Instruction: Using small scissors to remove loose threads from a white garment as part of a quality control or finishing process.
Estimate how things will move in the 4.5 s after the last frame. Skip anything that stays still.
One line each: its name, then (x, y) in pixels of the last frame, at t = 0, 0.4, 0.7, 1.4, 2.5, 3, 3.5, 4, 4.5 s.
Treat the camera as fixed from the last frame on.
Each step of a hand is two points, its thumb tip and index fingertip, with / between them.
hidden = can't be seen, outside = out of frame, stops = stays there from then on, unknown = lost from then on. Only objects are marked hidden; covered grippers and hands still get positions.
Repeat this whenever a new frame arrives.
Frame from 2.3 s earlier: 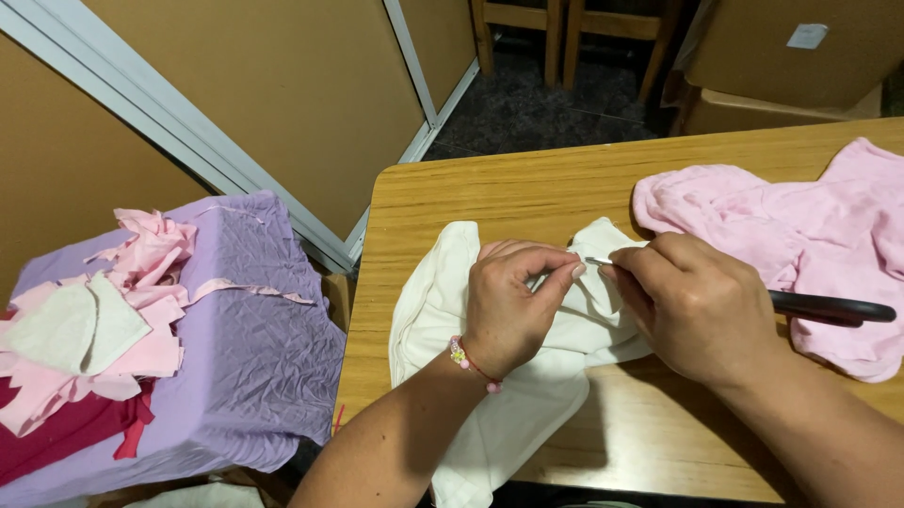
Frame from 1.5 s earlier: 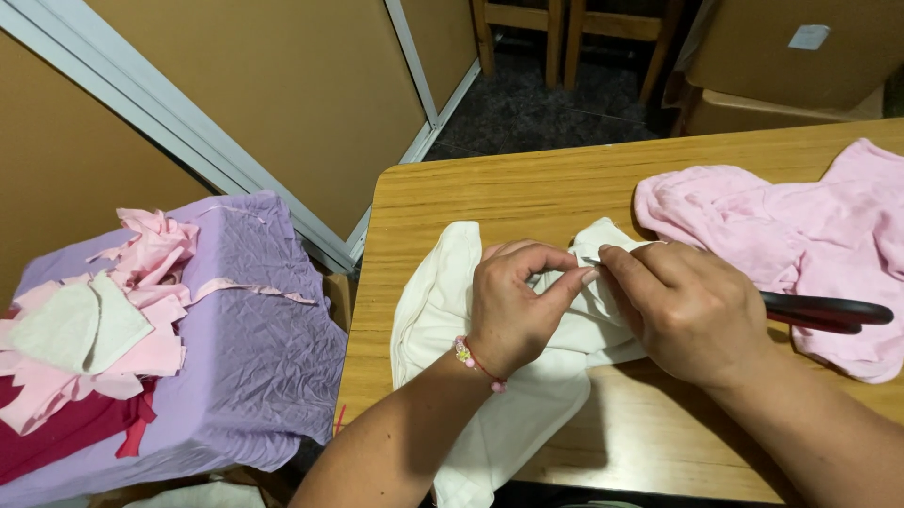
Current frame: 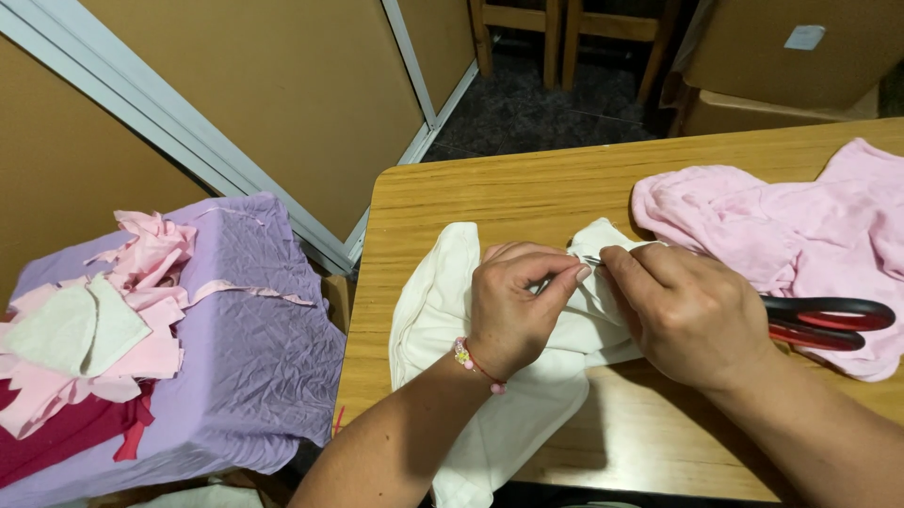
black and red scissors: (774, 313) (774, 310) (775, 301) (748, 288) stops
right hand: (613, 271)/(607, 248) (621, 278)/(610, 253) (614, 270)/(620, 243) (606, 290)/(603, 273) (611, 288)/(604, 272) (610, 283)/(607, 270) (607, 287)/(606, 271) (608, 285)/(603, 274) (612, 281)/(605, 271)

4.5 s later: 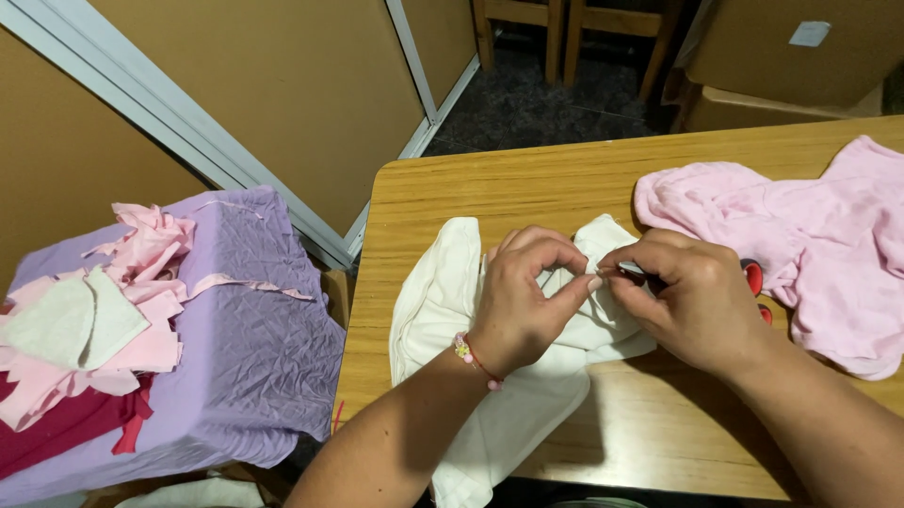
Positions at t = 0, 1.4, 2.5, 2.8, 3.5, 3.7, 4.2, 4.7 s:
black and red scissors: (750, 279) (775, 298) (778, 299) (780, 299) (760, 290) (760, 285) (752, 286) (758, 281)
left hand: (596, 279)/(584, 274) (570, 263)/(577, 260) (572, 267)/(581, 263) (573, 269)/(582, 265) (584, 277)/(592, 270) stops
right hand: (614, 278)/(606, 268) (621, 268)/(629, 260) (611, 271)/(621, 259) (639, 277)/(617, 256) (616, 278)/(614, 263) (616, 274)/(614, 269) (610, 290)/(605, 271) (617, 276)/(613, 264)

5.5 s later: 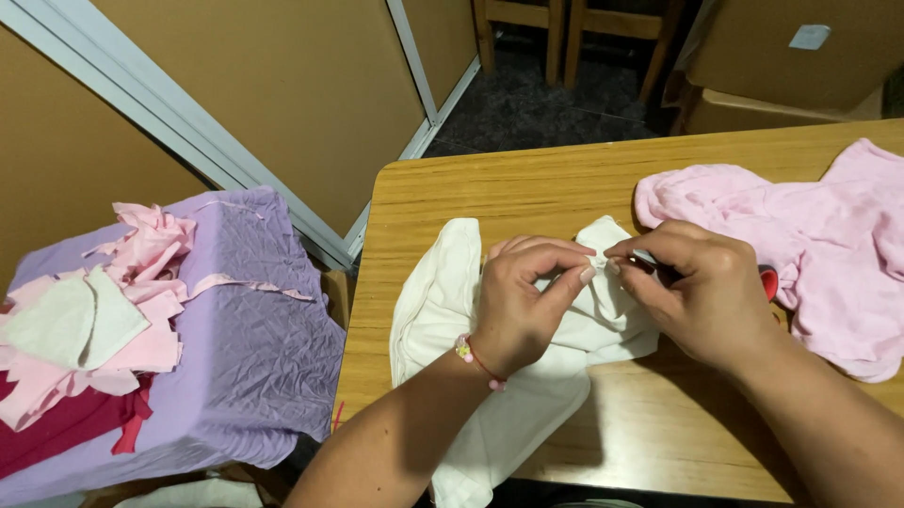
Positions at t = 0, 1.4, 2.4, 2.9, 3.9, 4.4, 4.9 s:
black and red scissors: (766, 282) (782, 292) (780, 305) (782, 304) (760, 289) stops
right hand: (627, 270)/(615, 256) (646, 255)/(655, 173) (622, 275)/(623, 259) (619, 278)/(621, 260) (617, 282)/(609, 267) (619, 272)/(616, 259) (614, 277)/(611, 267)

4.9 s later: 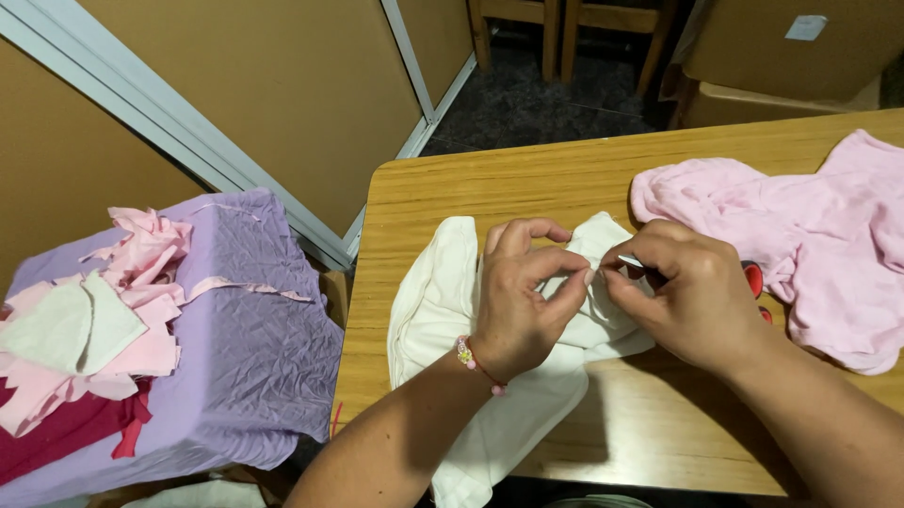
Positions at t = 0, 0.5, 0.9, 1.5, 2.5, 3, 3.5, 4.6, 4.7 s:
left hand: (586, 270)/(588, 271) (597, 276)/(583, 270) (578, 272)/(582, 273) (587, 267)/(588, 265) (573, 285)/(577, 287) (575, 275)/(582, 280) (580, 268)/(572, 251) (576, 274)/(578, 285) (581, 272)/(581, 279)

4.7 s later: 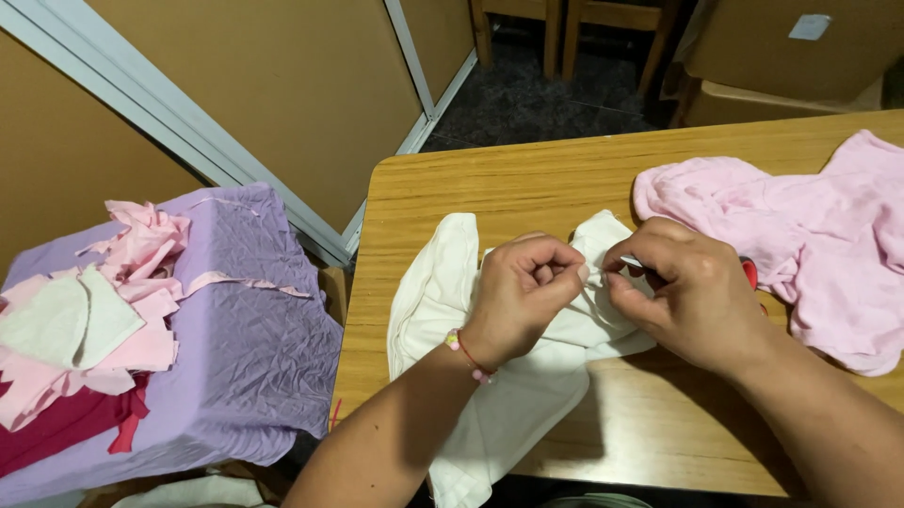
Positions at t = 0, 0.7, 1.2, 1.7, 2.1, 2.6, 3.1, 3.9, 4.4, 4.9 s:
white garment: (544, 364) (544, 359) (546, 362) (545, 365) (546, 365) (543, 367) (543, 367) (544, 368) (543, 368) (527, 345)
black and red scissors: (749, 272) (766, 285) (785, 296) (787, 297) (785, 291) (781, 294) (776, 303) (753, 277) (765, 279) (712, 235)
left hand: (583, 270)/(583, 277) (578, 255)/(577, 252) (579, 262)/(584, 260) (578, 266)/(584, 259) (579, 265)/(582, 263) (592, 277)/(580, 263) (582, 268)/(579, 272) (577, 265)/(574, 278) (578, 267)/(572, 274) (530, 222)/(515, 244)
right hand: (613, 278)/(608, 267) (639, 275)/(604, 210) (627, 271)/(635, 261) (625, 276)/(632, 263) (616, 278)/(622, 260) (616, 283)/(617, 258) (609, 277)/(607, 248) (614, 275)/(609, 264) (624, 278)/(615, 265) (681, 246)/(678, 221)

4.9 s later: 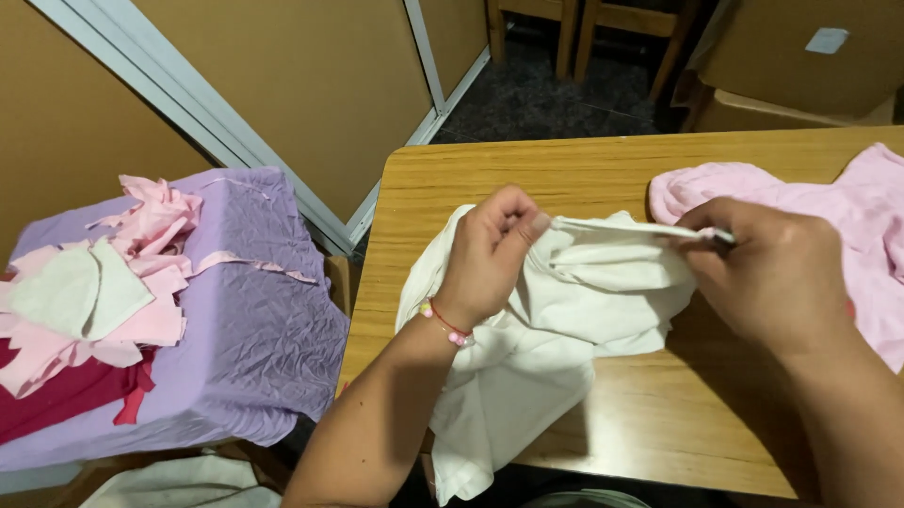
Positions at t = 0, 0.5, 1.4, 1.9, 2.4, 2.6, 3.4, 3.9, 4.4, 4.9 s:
white garment: (534, 336) (538, 331) (533, 331) (540, 354) (536, 344) (534, 354) (536, 340) (539, 332) (567, 325) (577, 343)
black and red scissors: (722, 236) (886, 296) (721, 219) (705, 242) (731, 215) (723, 214) (794, 279) (843, 324) (852, 299) (687, 253)
left hand: (545, 214)/(529, 235) (494, 229)/(505, 238) (526, 216)/(537, 229) (653, 282)/(653, 223) (614, 270)/(557, 279) (606, 348)/(594, 334) (608, 262)/(614, 221) (547, 198)/(543, 145) (586, 236)/(594, 202) (617, 269)/(620, 238)
right hand: (690, 246)/(688, 221) (737, 231)/(727, 211) (711, 247)/(697, 222) (660, 248)/(671, 276) (688, 214)/(686, 221) (690, 214)/(683, 209) (619, 284)/(620, 231) (660, 266)/(650, 257) (706, 245)/(674, 218) (640, 258)/(646, 246)

